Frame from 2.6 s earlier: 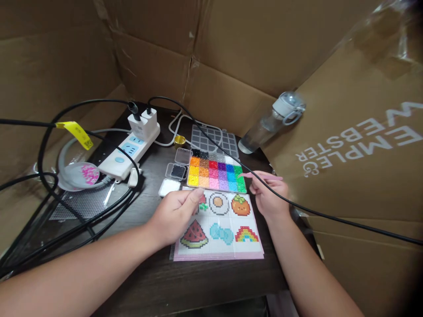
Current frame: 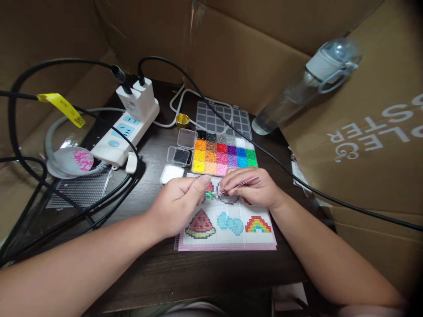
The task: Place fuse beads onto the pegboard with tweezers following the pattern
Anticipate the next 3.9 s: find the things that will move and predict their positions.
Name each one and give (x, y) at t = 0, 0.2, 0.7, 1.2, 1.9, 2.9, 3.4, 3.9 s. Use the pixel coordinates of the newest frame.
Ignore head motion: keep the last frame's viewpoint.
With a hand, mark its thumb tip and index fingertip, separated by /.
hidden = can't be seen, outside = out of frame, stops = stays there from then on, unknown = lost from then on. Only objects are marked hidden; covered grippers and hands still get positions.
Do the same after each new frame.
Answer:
pink tweezers: (239, 185) (239, 185) (239, 184) (238, 185) (283, 152) (266, 170) (237, 189) (237, 193)
right hand: (229, 194)/(225, 192) (228, 194)/(224, 192) (228, 194)/(225, 192) (227, 194)/(223, 193) (272, 155)/(268, 155) (254, 167)/(250, 171) (225, 189)/(221, 193) (222, 191)/(219, 193)

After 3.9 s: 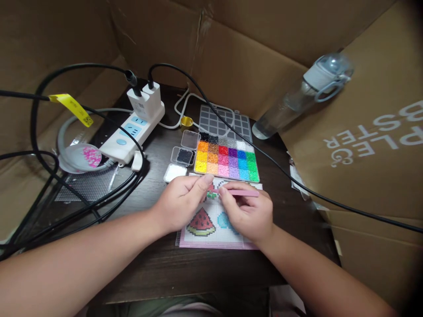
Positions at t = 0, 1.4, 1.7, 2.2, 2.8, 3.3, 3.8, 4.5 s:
pink tweezers: (238, 192) (265, 181) (285, 153) (282, 154) (286, 157) (286, 161) stops
right hand: (223, 190)/(221, 192) (247, 176)/(247, 175) (276, 149)/(272, 153) (272, 152)/(268, 155) (278, 154)/(274, 158) (278, 160)/(269, 159) (279, 158)/(268, 159) (281, 157)/(270, 158)

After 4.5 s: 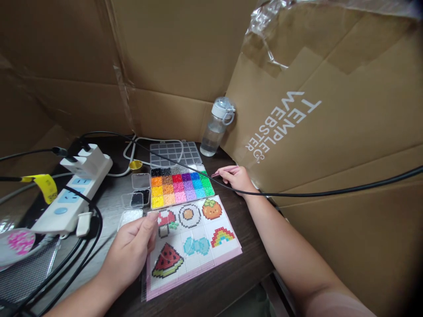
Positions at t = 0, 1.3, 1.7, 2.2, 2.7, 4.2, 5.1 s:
pink tweezers: (225, 172) (224, 172) (225, 170) (221, 170) (194, 211) (190, 218) (223, 166)
right hand: (220, 171)/(215, 174) (219, 172)/(214, 174) (219, 168)/(214, 171) (216, 170)/(212, 171) (183, 217)/(179, 219) (179, 223)/(175, 226) (219, 164)/(217, 166)

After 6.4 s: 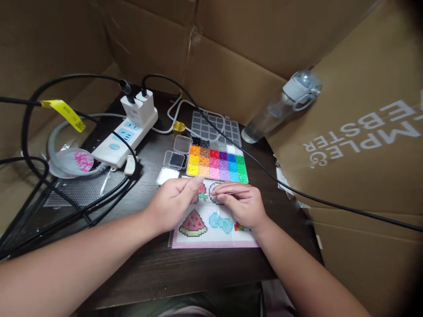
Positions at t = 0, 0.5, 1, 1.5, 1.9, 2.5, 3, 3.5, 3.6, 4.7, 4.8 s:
pink tweezers: (231, 193) (231, 192) (239, 184) (269, 159) (268, 160) (266, 162) (266, 163) (269, 162) (269, 163) (267, 160) (267, 160)
right hand: (218, 195)/(215, 196) (219, 194)/(215, 196) (229, 184)/(225, 187) (264, 153)/(258, 158) (263, 153)/(258, 157) (259, 157)/(255, 161) (259, 158)/(255, 162) (263, 158)/(258, 161) (262, 159)/(258, 163) (259, 156)/(254, 160) (259, 156)/(254, 160)

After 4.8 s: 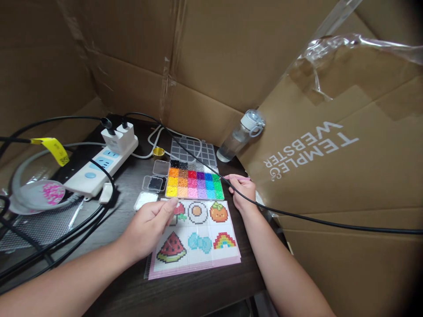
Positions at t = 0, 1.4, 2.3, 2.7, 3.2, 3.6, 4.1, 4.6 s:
pink tweezers: (236, 178) (237, 178) (237, 178) (236, 178) (237, 179) (239, 178) (236, 185) (236, 186)
right hand: (229, 175)/(226, 178) (231, 175)/(225, 179) (231, 175)/(225, 178) (230, 175)/(225, 178) (230, 175)/(224, 178) (233, 175)/(228, 178) (231, 183)/(227, 186) (230, 185)/(226, 187)

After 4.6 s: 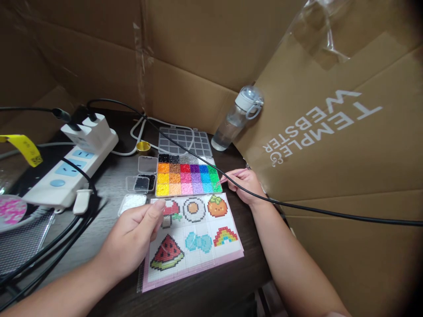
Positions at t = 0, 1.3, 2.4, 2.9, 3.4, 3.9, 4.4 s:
pink tweezers: (233, 177) hidden (236, 175) (238, 167) (234, 172) (239, 169) (211, 222)

